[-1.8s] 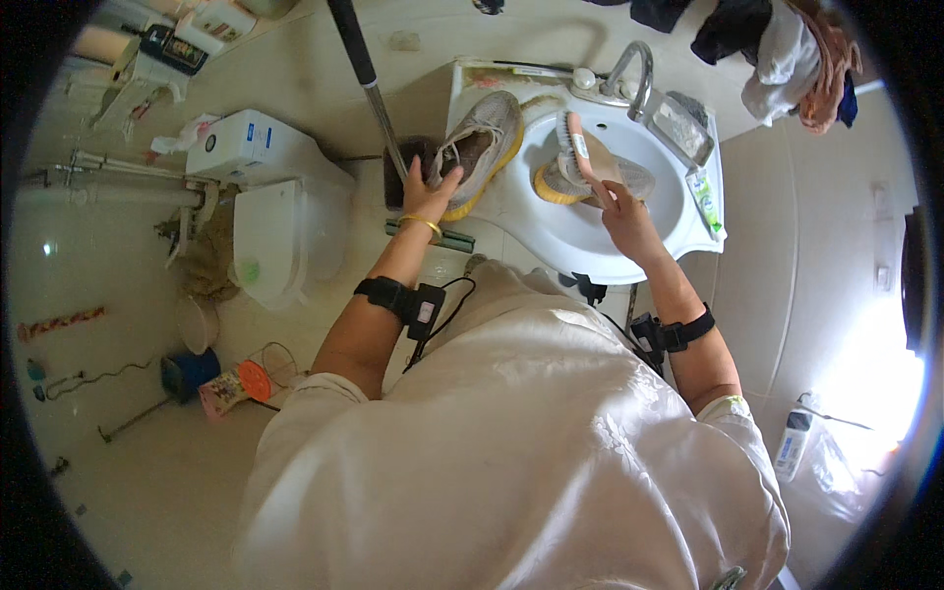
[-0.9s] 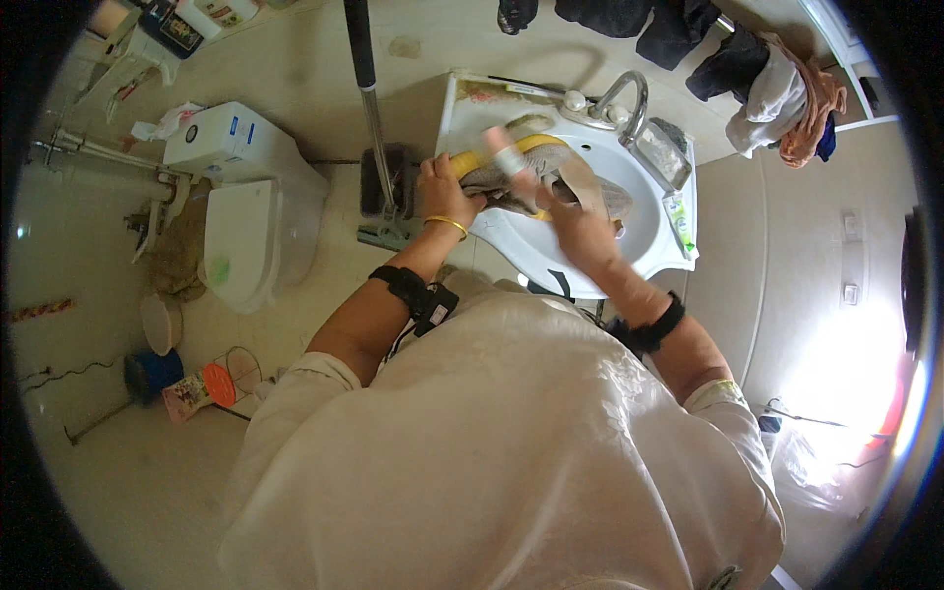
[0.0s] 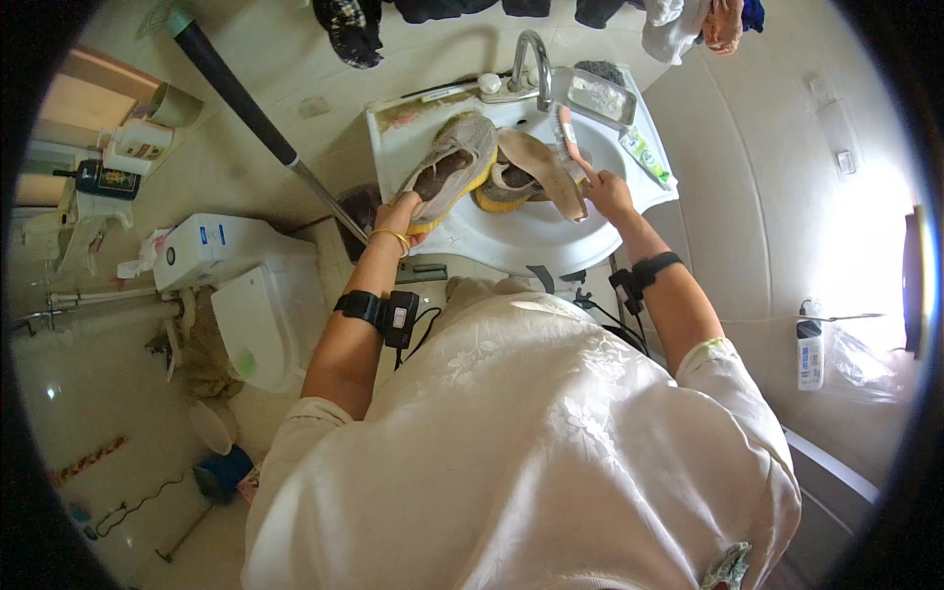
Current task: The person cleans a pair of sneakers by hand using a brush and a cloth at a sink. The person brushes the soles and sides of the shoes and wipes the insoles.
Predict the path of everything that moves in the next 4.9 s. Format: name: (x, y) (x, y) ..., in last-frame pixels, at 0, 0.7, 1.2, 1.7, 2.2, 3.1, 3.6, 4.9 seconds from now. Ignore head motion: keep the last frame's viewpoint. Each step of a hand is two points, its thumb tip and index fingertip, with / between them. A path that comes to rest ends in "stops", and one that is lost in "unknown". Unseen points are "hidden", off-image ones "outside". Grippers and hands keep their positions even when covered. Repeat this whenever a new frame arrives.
grey sneaker with yellow sole: (451, 168) (469, 161) (520, 168) (516, 146) stops
pink-handled scrub brush: (571, 143) (567, 155) (672, 157) (612, 170) (564, 166) (555, 186) (555, 186) (573, 155)
beige insole: (546, 171) (546, 167) (640, 192) (583, 199) (491, 206) (447, 244) (441, 246) (423, 247)
left hand: (420, 197)/(417, 208) (426, 172)/(430, 189) (483, 148)/(476, 167) (538, 174)/(535, 216) (481, 199)/(488, 195) (427, 242)/(436, 241) (423, 248)/(428, 241) (410, 238)/(419, 235)
right hand: (583, 184)/(594, 181) (557, 197)/(562, 193) (656, 220)/(662, 218) (595, 220)/(602, 219) (582, 195)/(574, 208) (540, 94)/(548, 84) (530, 89)/(537, 78) (578, 159)/(583, 160)

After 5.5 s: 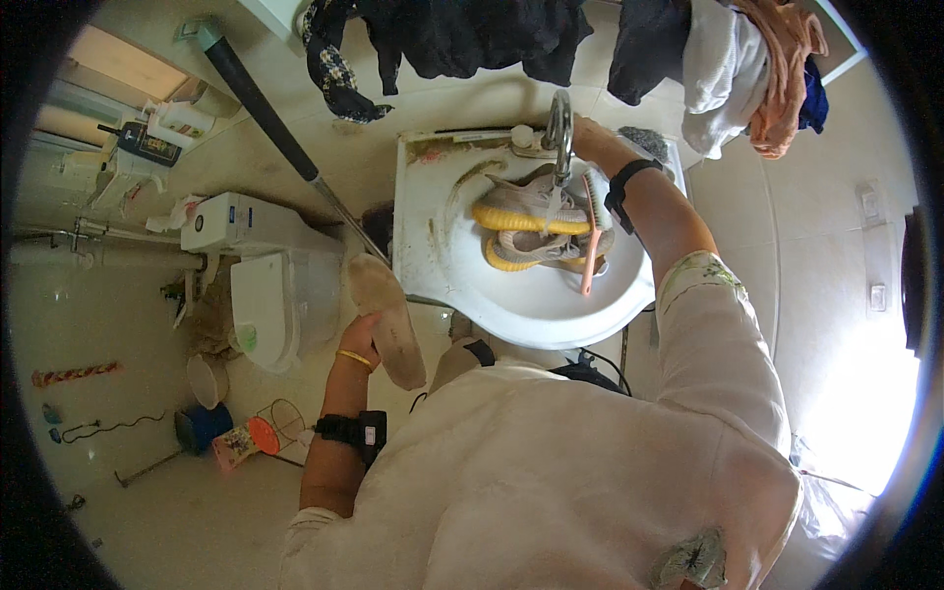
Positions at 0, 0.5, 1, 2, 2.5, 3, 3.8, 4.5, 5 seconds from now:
pink-handled scrub brush: (592, 236) (592, 236) (592, 238) (660, 188) (670, 229) (493, 269) (444, 258) (437, 276) (419, 223)
beige insole: (386, 320) (411, 283) (421, 244) (422, 244) (419, 247) (427, 244) stops
left hand: (377, 308)/(388, 302) (403, 282)/(407, 265) (423, 241)/(425, 233) (419, 270)/(412, 242) (433, 297)/(420, 257) (444, 296)/(428, 258) (449, 302)/(438, 273) (447, 303)/(438, 275) (443, 296)/(433, 282)
right hand: (560, 140)/(557, 128) (587, 181)/(605, 180) (586, 262)/(590, 258) (683, 206)/(674, 202) (685, 275)/(678, 253) (542, 281)/(531, 276) (488, 285)/(483, 267) (481, 299)/(469, 274) (467, 255)/(455, 231)

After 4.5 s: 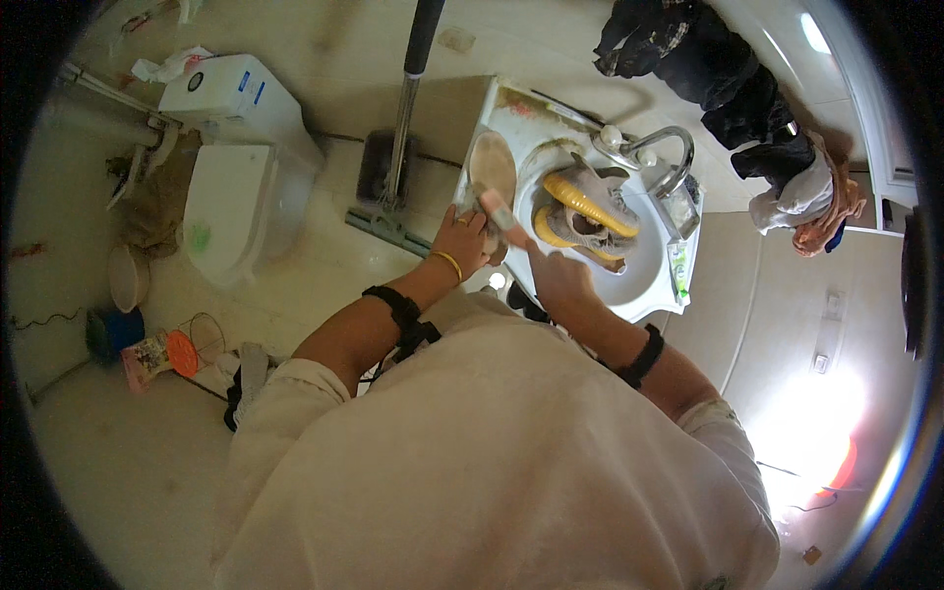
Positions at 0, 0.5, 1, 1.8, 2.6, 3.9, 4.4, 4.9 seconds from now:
pink-handled scrub brush: (512, 227) (509, 169) (515, 167) (526, 166) (510, 213) (512, 203) (554, 218) (583, 206)
left hand: (488, 255)/(485, 224) (487, 247)/(477, 230) (488, 247)/(479, 233) (484, 244)/(480, 233) (485, 243)/(482, 228) (488, 245)/(483, 225) (489, 160)/(512, 145) (460, 169)/(455, 167)
right hand: (542, 263)/(535, 236) (538, 217)/(532, 190) (538, 207)/(534, 189) (547, 202)/(543, 183) (540, 233)/(528, 205) (539, 234)/(522, 200) (579, 258)/(577, 246) (600, 252)/(596, 244)

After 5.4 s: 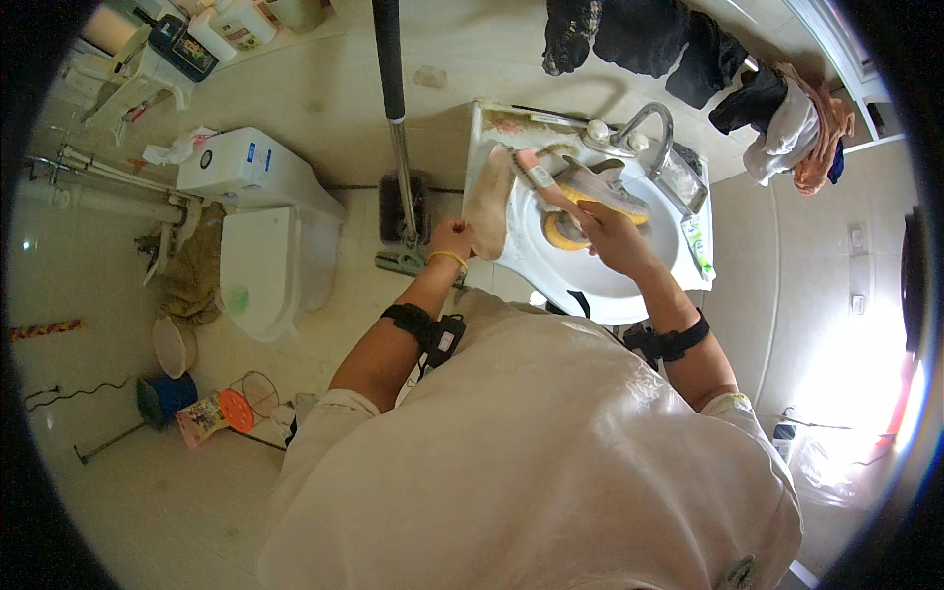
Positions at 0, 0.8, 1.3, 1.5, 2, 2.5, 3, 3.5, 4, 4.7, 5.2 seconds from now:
pink-handled scrub brush: (549, 189) (528, 178) (529, 223) (524, 183) (515, 180) (523, 238) (529, 231) (539, 180) (538, 168) (529, 226) (514, 179)
beige insole: (490, 202) (506, 214) stops
left hand: (472, 223)/(463, 228) (502, 262)/(495, 240) (502, 264)/(494, 245) (503, 264)/(497, 241) stops
right hand: (588, 223)/(579, 211) (552, 220)/(546, 203) (557, 261)/(554, 237) (545, 221)/(541, 204) (538, 218)/(526, 197) (551, 266)/(545, 245) (555, 255)/(548, 235) (555, 223)/(546, 200) (563, 205)/(558, 183) (553, 245)/(536, 228) (540, 218)/(525, 195)

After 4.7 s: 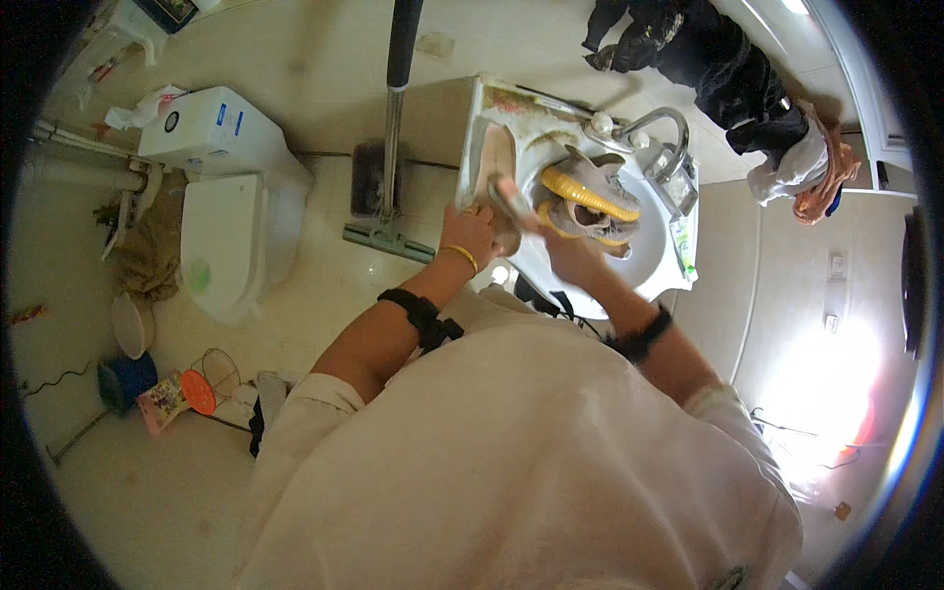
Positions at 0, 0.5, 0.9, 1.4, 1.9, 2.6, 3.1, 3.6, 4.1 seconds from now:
pink-handled scrub brush: (524, 214) (513, 164) (503, 156) (523, 163) (520, 207) (520, 150) (521, 167) (513, 219) (509, 209)
right hand: (547, 235)/(530, 217) (536, 206)/(522, 181) (530, 197)/(515, 179) (541, 206)/(537, 185) (542, 227)/(528, 201) (538, 198)/(537, 184) (542, 211)/(532, 187) (540, 238)/(531, 220) (538, 232)/(528, 207)

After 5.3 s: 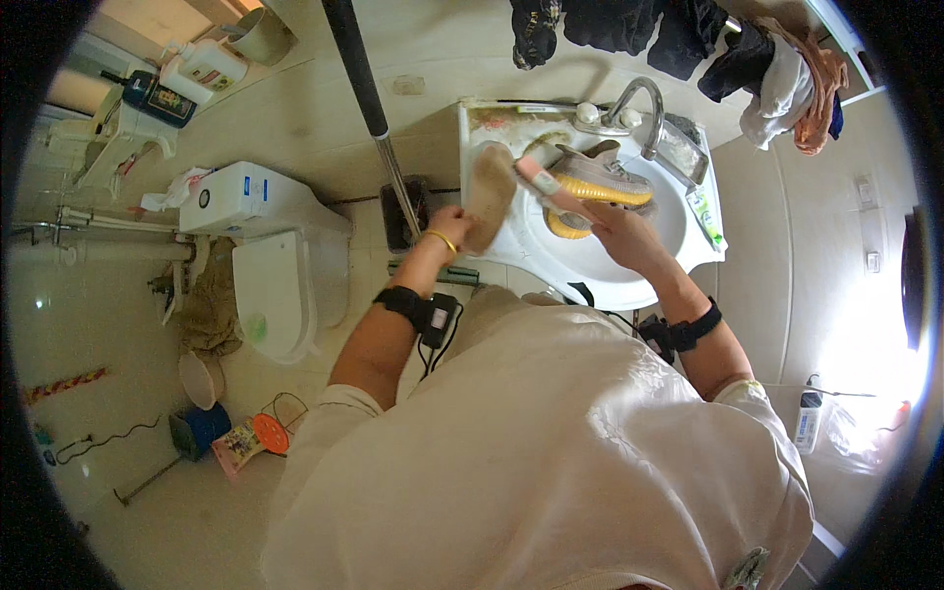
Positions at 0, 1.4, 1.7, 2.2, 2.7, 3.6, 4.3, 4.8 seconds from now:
pink-handled scrub brush: (555, 192) (515, 173) (549, 161) (522, 218) (505, 234) (527, 208) (525, 168) (525, 158)
left hand: (480, 219)/(471, 216) (502, 259)/(487, 237) (491, 221)/(491, 213) (478, 251)/(476, 242) (480, 256)/(470, 230) (485, 239)/(490, 218) (499, 247)/(498, 229) (502, 247)/(502, 228)
right hand: (596, 225)/(586, 206) (547, 204)/(537, 188) (575, 189)/(566, 174) (571, 249)/(558, 227) (547, 232)/(539, 207) (556, 245)/(549, 221) (550, 209)/(548, 192) (550, 199)/(540, 183)

